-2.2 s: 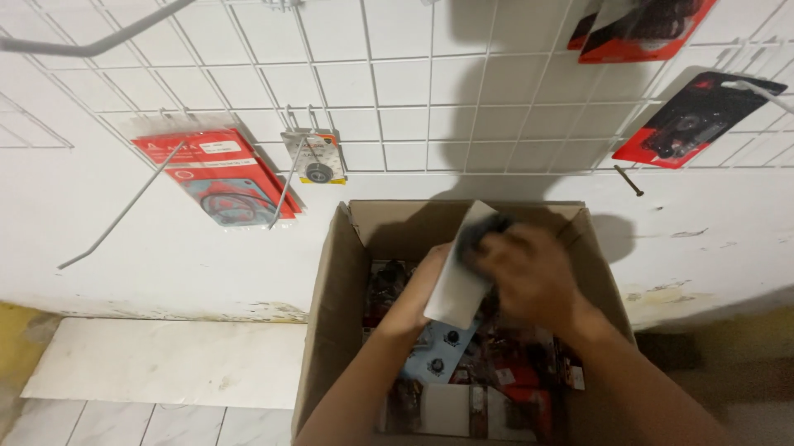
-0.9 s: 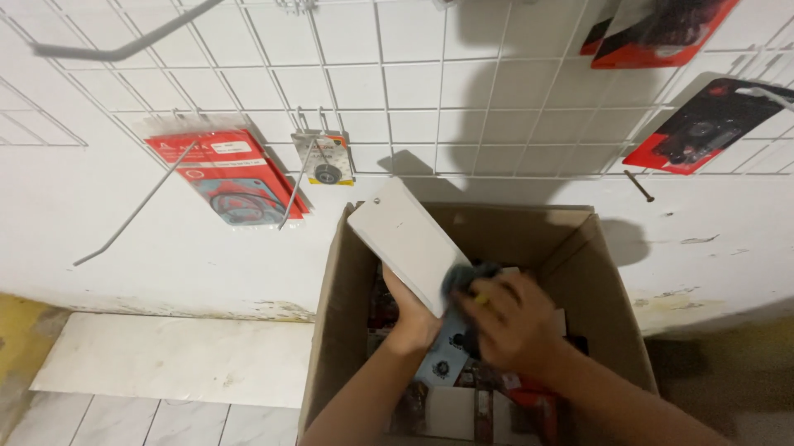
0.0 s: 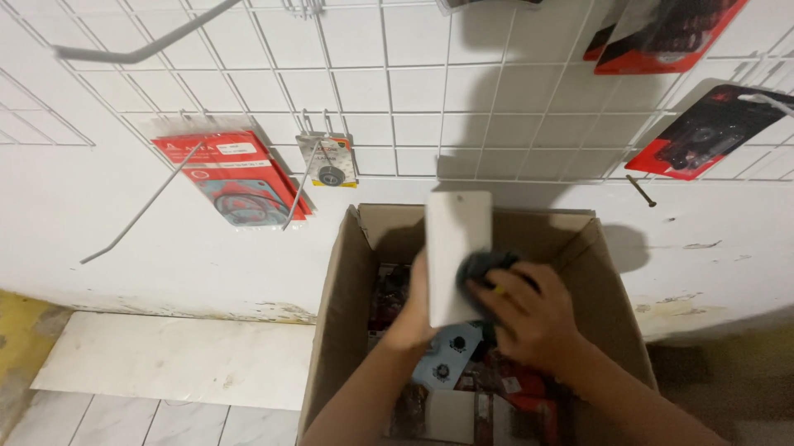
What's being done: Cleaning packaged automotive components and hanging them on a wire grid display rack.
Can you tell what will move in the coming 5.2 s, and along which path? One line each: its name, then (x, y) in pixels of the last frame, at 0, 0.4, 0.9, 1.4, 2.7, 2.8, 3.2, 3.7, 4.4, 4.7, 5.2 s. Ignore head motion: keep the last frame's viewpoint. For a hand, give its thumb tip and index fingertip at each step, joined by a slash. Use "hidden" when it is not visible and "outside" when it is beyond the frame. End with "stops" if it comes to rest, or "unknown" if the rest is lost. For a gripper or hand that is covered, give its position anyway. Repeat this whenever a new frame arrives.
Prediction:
blister pack of black springs with white card back: (455, 258) (459, 261) (481, 278) (481, 276) (457, 252) (458, 255) (480, 272) (493, 279) (476, 269) (475, 268) (459, 259)
dark grey cleaning cloth: (486, 276) (491, 273) (525, 234) (528, 236) (475, 264) (509, 236) (566, 209) (559, 215) (510, 275) (524, 263) (485, 254)
left hand: (477, 257)/(491, 258) (480, 254)/(497, 260) (480, 246)/(500, 256) (485, 239)/(506, 253) (452, 239)/(469, 238) (442, 235)/(462, 234) (494, 254)/(504, 254) (488, 261)/(502, 258) (456, 246)/(472, 225) (463, 244)/(480, 221) (442, 247)/(463, 241)
right hand: (502, 299)/(476, 286) (508, 300)/(482, 281) (534, 260)/(514, 238) (537, 257)/(520, 223) (487, 283)/(474, 270) (517, 250)/(514, 226) (550, 207)/(577, 191) (542, 218)/(552, 205) (491, 257)/(488, 240) (517, 233)/(515, 230) (484, 284)/(476, 258)

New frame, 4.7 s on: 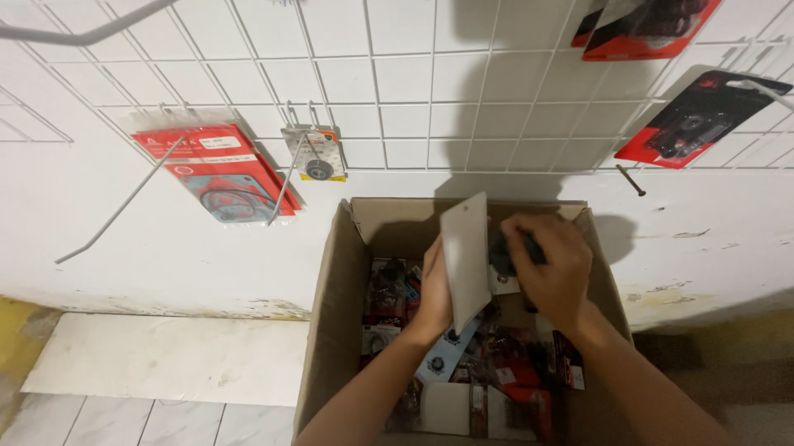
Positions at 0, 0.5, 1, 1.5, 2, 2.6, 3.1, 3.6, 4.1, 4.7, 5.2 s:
blister pack of black springs with white card back: (468, 261) (452, 253) (468, 262) (478, 274) (463, 259) (398, 245) (453, 250) (470, 261) (471, 263) (480, 279) (482, 278)
dark grey cleaning cloth: (516, 255) (478, 248) (525, 234) (504, 236) (501, 233) (455, 279) (472, 275) (485, 253) (498, 256) (516, 233) (528, 231)
left hand: (455, 238)/(472, 215) (435, 241)/(456, 235) (446, 228)/(471, 215) (469, 226)/(496, 259) (409, 216)/(443, 209) (399, 211)/(425, 208) (417, 210)/(442, 206) (454, 236)/(482, 224) (464, 232)/(485, 239) (483, 233)/(503, 256) (484, 237)/(501, 267)
right hand: (509, 225)/(507, 222) (477, 277)/(469, 252) (505, 224)/(517, 213) (492, 248)/(488, 223) (507, 251)/(488, 235) (466, 294)/(443, 286) (480, 291)/(459, 274) (487, 273)/(475, 259) (474, 280)/(457, 270) (529, 242)/(488, 226) (532, 229)/(506, 214)

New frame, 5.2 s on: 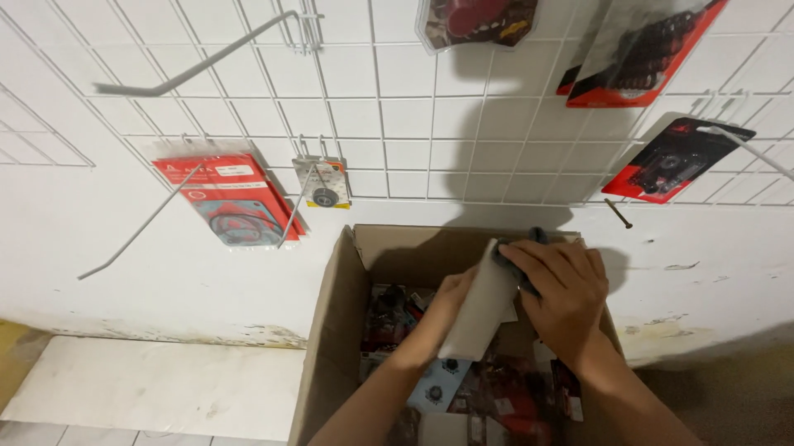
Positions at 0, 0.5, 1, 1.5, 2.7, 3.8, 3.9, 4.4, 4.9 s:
blister pack of black springs with white card back: (479, 302) (466, 284) (442, 267) (411, 266) (460, 279) (464, 258) (457, 261) (476, 279) (477, 284)
dark grey cleaning cloth: (522, 258) (507, 265) (485, 300) (471, 315) (505, 264) (536, 292) (558, 257) (489, 264) (512, 248)
left hand: (481, 263)/(498, 293) (455, 251)/(477, 274) (434, 242)/(453, 255) (430, 246)/(447, 249) (443, 243)/(462, 242) (447, 253)/(452, 220) (448, 254)/(451, 225) (447, 255)/(462, 247) (455, 256)/(473, 244)
right hand: (526, 256)/(501, 241) (519, 271)/(495, 256) (478, 316)/(456, 305) (458, 338)/(443, 321) (498, 271)/(496, 251) (508, 264)/(510, 250) (551, 230)/(565, 213) (496, 284)/(481, 254) (510, 268)/(498, 240)

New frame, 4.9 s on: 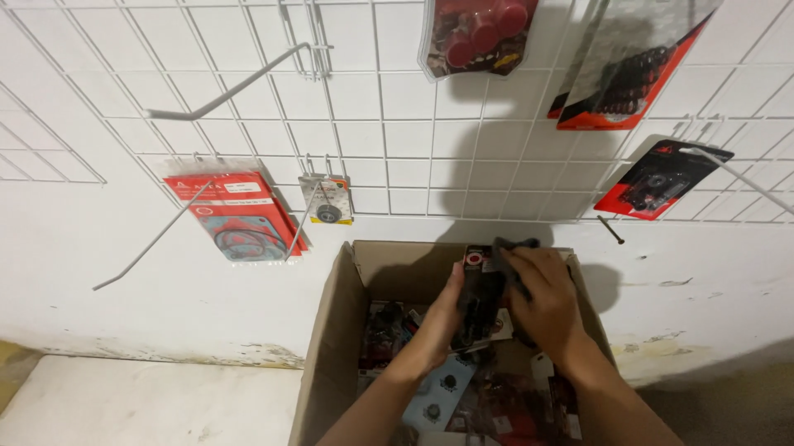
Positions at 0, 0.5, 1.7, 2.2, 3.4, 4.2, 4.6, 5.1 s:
blister pack of black springs with white card back: (478, 297) (478, 298) (433, 265) (467, 292) (480, 309) (472, 293) (475, 299) (470, 304)
dark grey cleaning cloth: (511, 263) (498, 276) (488, 291) (517, 259) (498, 267) (522, 274) (529, 289) (494, 267)
left hand: (457, 269)/(473, 259) (458, 267)/(486, 258) (408, 246)/(448, 237) (446, 252)/(453, 253) (443, 253)/(469, 248) (444, 249)/(451, 248) (444, 248)/(459, 245) (438, 249)/(466, 250)
right hand: (509, 282)/(498, 254) (491, 307)/(472, 285) (473, 328)/(458, 309) (496, 281)/(483, 271) (493, 279)/(469, 272) (505, 277)/(479, 274) (482, 284)/(465, 285) (486, 283)/(467, 275)

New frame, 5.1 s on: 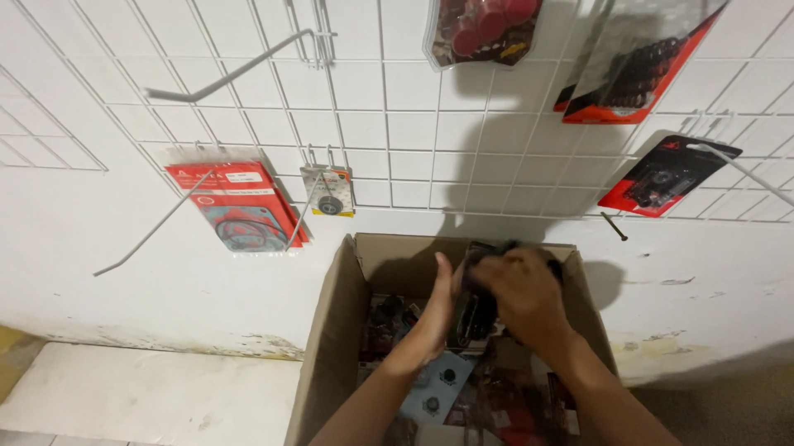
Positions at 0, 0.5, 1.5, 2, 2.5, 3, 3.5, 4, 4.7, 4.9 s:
blister pack of black springs with white card back: (474, 297) (464, 276) (436, 264) (446, 278) (459, 284) (478, 287) (472, 291) stops
dark grey cleaning cloth: (499, 260) (489, 294) (519, 281) (471, 267) (461, 285) (497, 255) (502, 250) (476, 267) (492, 264) (509, 248)
left hand: (442, 241)/(471, 243) (436, 248)/(471, 249) (410, 236)/(433, 234) (420, 246)/(455, 250) (430, 251)/(458, 250) (454, 245)/(453, 243) (458, 245)/(457, 240) (439, 245)/(480, 252) (451, 234)/(468, 234) (459, 242)/(452, 237)
right hand: (490, 276)/(471, 268) (466, 319)/(453, 309) (540, 254)/(536, 241) (452, 318)/(457, 256) (478, 320)/(450, 288) (520, 288)/(484, 258) (509, 291)/(479, 261) (495, 303)/(464, 279) (511, 290)/(477, 261) (517, 283)/(486, 252)

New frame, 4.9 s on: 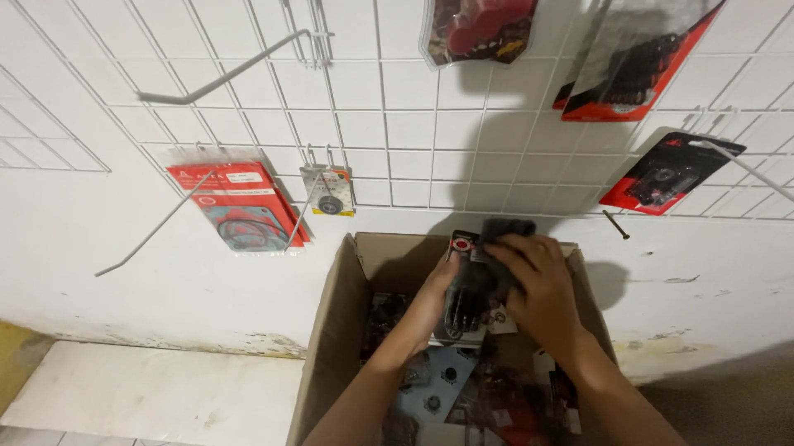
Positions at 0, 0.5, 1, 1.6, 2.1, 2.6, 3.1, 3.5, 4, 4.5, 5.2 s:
blister pack of black springs with white card back: (466, 287) (435, 265) (442, 263) (464, 275) (478, 283) (462, 269) (453, 255) (493, 256) (765, 219) outside (787, 95)
dark grey cleaning cloth: (504, 248) (484, 273) (458, 308) (476, 271) (498, 249) (483, 276) (449, 349) (488, 421) stops
left hand: (454, 242)/(449, 236) (396, 239)/(446, 227) (417, 267)/(441, 230) (426, 241)/(464, 251) (452, 239)/(460, 252) (451, 229)/(452, 236) (441, 235)/(446, 214) (488, 227)/(493, 207) outside/(793, 154) outside outside
right hand: (514, 281)/(482, 251) (489, 317)/(469, 281) (473, 326)/(454, 291) (495, 302)/(461, 270) (501, 280)/(477, 245) (490, 296)/(473, 262) (456, 367)/(447, 338) (585, 215)/(549, 208) outside outside outside

